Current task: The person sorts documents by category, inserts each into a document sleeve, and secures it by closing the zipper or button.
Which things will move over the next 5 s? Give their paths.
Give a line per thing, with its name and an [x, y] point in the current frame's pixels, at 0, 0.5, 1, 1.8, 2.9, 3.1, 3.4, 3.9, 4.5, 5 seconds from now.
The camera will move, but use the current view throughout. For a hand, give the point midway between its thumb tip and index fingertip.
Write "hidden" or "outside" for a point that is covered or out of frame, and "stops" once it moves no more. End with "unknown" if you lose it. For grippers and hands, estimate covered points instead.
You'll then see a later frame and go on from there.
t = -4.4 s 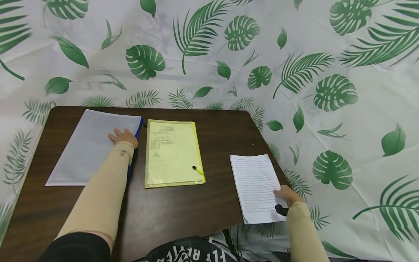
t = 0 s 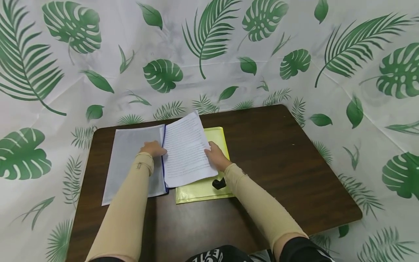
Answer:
stack of printed white papers: [185, 150] [183, 151] [184, 153] [181, 156] [178, 157] stops
right hand: [207, 146] [203, 147] [207, 150] [204, 150] [202, 150] [202, 150] [201, 150] stops

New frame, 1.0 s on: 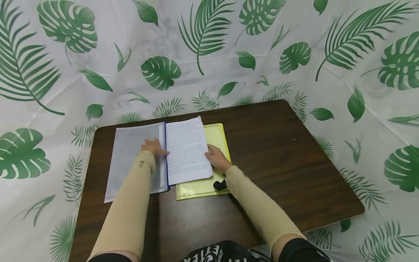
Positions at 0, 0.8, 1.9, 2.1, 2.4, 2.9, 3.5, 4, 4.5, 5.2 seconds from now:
stack of printed white papers: [184, 151] [181, 153] [178, 155] [178, 155] stops
right hand: [207, 147] [204, 147] [201, 148] [201, 147] [201, 147] stops

